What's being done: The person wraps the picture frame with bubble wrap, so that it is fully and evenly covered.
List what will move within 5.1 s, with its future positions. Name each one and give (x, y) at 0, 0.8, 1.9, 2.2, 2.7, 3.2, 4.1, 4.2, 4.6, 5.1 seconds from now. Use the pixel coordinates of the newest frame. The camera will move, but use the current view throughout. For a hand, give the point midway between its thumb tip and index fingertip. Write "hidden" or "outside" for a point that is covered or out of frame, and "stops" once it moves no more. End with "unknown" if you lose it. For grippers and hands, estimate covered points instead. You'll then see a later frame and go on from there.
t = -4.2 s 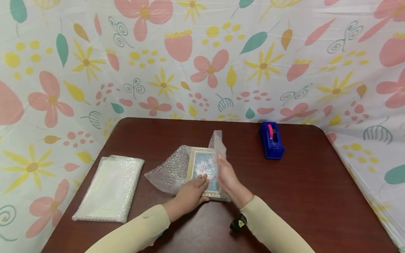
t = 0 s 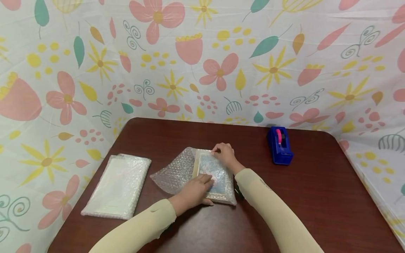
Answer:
clear bubble wrap sheet: (195, 174) (195, 173) (194, 173) (194, 173) (195, 174) (197, 174) (202, 174) (204, 174) (209, 175) (205, 174)
left hand: (220, 193) (222, 192) (221, 191) (221, 191) (212, 193) (192, 198) (190, 180) (192, 180) (197, 179) (185, 168)
right hand: (219, 153) (222, 152) (218, 170) (218, 169) (216, 172) unknown

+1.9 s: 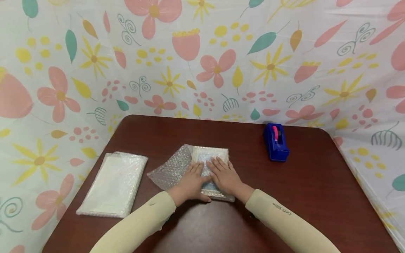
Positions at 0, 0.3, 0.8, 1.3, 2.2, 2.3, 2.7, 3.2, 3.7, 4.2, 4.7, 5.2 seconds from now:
clear bubble wrap sheet: (192, 171) (191, 170) (192, 171) (195, 171) (200, 171) (201, 172) (207, 172) (202, 172) (210, 173) stops
left hand: (218, 188) (218, 188) (210, 190) (190, 196) (188, 178) (190, 178) (195, 177) (183, 165) (203, 164) (210, 166) (213, 168) (216, 168)

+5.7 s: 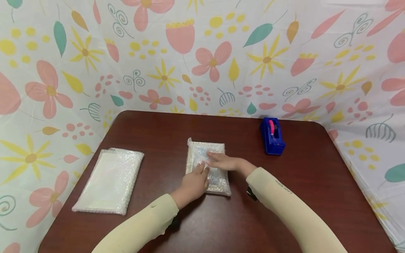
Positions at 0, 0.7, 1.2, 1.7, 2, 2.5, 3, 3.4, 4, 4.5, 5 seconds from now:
left hand: (215, 174) (213, 171) (202, 156) (205, 156) (204, 155) (211, 172) (213, 177) stops

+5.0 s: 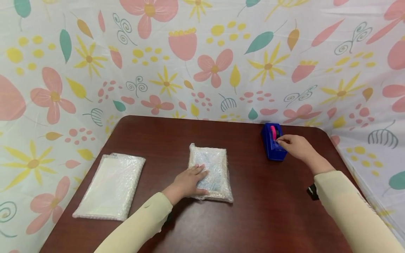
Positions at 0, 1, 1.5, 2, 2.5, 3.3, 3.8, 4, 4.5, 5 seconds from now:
strip of clear tape: hidden hidden hidden hidden hidden hidden hidden hidden (278, 148) (281, 157)
right hand: (283, 141) (289, 145) (287, 145) (287, 146) (285, 144) (292, 153) (292, 154) (292, 156) (291, 158) (296, 173)

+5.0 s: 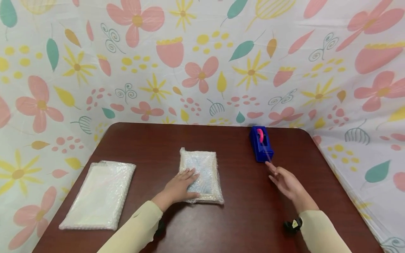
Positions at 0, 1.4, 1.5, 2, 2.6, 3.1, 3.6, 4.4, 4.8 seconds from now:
strip of clear tape: (267, 157) (267, 166) (266, 165) (265, 165) (266, 169) (266, 169) (264, 169) (251, 167) (231, 157)
right hand: (282, 171) (273, 178) (272, 177) (272, 176) (273, 160) (270, 160) (267, 163) (251, 157) (236, 158)

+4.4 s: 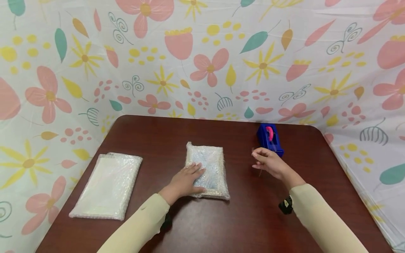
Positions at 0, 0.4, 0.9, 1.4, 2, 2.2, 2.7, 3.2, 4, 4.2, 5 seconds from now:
strip of clear tape: (259, 164) (238, 154) (230, 149) (227, 146) (222, 142) (218, 142) (209, 151) (201, 159) (198, 166) stops
right hand: (260, 155) (244, 155) (238, 153) (235, 150) (231, 146) (226, 146) (214, 154) (206, 161) (204, 165) (206, 164) (210, 165)

